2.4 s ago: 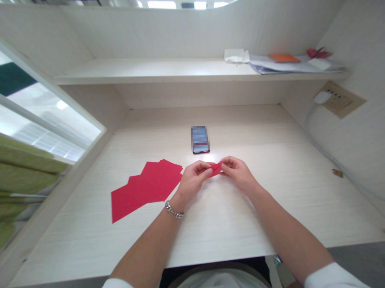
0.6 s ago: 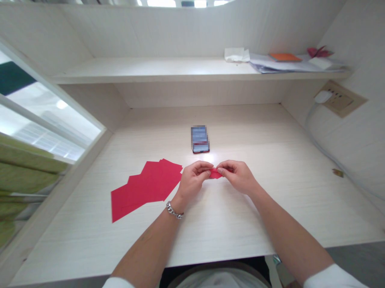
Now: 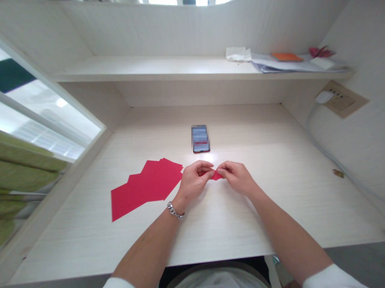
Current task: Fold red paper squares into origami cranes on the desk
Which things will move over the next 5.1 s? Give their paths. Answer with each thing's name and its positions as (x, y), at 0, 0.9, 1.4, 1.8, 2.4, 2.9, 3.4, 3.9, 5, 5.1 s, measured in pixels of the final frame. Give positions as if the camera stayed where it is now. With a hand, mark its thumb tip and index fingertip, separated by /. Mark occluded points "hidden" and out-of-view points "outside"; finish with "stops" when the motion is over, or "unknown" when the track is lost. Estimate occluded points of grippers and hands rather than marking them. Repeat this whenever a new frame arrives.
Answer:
folded red origami paper: (216, 175) (215, 177) (216, 176) (214, 178) (213, 165) (215, 165) (214, 169) (214, 167) (215, 171) (215, 172)
left hand: (216, 173)/(213, 168) (215, 175)/(212, 169) (214, 172)/(214, 166) (213, 173)/(209, 167) (217, 172)/(215, 168) (216, 170)/(215, 167) (212, 168)/(210, 160) (214, 169)/(213, 164) (215, 173)/(214, 171) (215, 174)/(215, 171)
right hand: (219, 171)/(216, 174) (218, 173)/(218, 176) (219, 173)/(218, 177) (217, 175)/(217, 179) (217, 167)/(214, 168) (216, 168)/(217, 168) (217, 168)/(218, 166) (217, 169)/(214, 165) (216, 174)/(214, 171) (216, 174)/(215, 171)

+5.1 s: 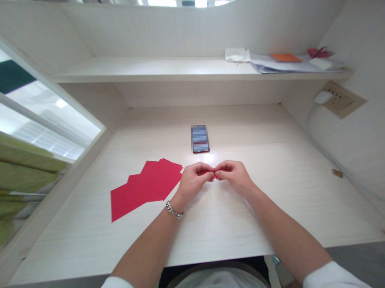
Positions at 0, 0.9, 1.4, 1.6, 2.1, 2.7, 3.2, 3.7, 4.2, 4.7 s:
folded red origami paper: (215, 172) (216, 175) (215, 175) (215, 175) (215, 176) (216, 176) (214, 164) (213, 169) (215, 173) (215, 174)
left hand: (214, 174)/(214, 172) (215, 174)/(215, 172) (215, 173)/(213, 170) (215, 173)/(213, 170) (215, 175)/(209, 169) (214, 175)/(213, 168) (215, 170)/(216, 162) (214, 171)/(214, 167) (214, 175)/(214, 172) (213, 174)/(213, 172)
right hand: (216, 174)/(214, 171) (216, 172)/(218, 169) (215, 171)/(218, 168) (214, 171)/(218, 169) (215, 173)/(220, 169) (218, 170)/(217, 166) (217, 164)/(210, 163) (215, 169)/(213, 169) (216, 174)/(214, 172) (217, 173)/(215, 170)

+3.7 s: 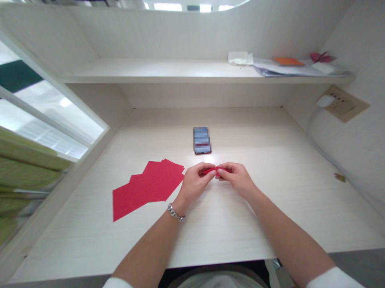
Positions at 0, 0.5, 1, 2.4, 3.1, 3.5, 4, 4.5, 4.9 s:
left hand: (216, 172)/(216, 168) (216, 177)/(216, 174) (215, 175)/(215, 173) (216, 174)/(213, 170) (217, 175)/(212, 169) (217, 174)/(213, 168) (215, 174)/(209, 168) (214, 173)/(212, 166) (210, 165)/(207, 160)
right hand: (217, 171)/(215, 170) (218, 176)/(216, 173) (219, 175)/(217, 171) (218, 173)/(215, 173) (217, 175)/(217, 177) (218, 174)/(217, 177) (219, 174)/(218, 177) (219, 174)/(218, 178) (219, 168)/(219, 170)

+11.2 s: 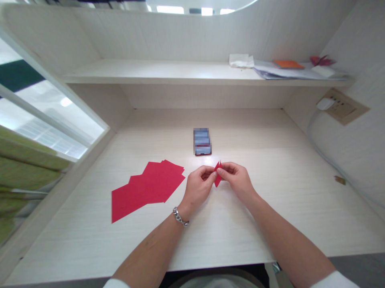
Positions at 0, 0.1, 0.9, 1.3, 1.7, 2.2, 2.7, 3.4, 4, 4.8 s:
folded red origami paper: (218, 174) (218, 175) (218, 177) (218, 177) (219, 178) (220, 181) (221, 183) (216, 175) (222, 170) (217, 170)
left hand: (218, 173)/(218, 172) (219, 174)/(219, 173) (220, 175)/(220, 176) (221, 176)/(221, 177) (223, 177)/(221, 178) (225, 179)/(223, 181) (226, 181)/(223, 183) (219, 172)/(218, 172) (221, 175)/(218, 176) (217, 173)/(213, 168)
right hand: (219, 170)/(217, 168) (218, 170)/(218, 168) (217, 171)/(217, 169) (219, 170)/(218, 171) (220, 169)/(220, 170) (221, 170)/(220, 170) (221, 169)/(221, 173) (218, 172)/(217, 172) (225, 166)/(227, 160) (219, 171)/(222, 167)

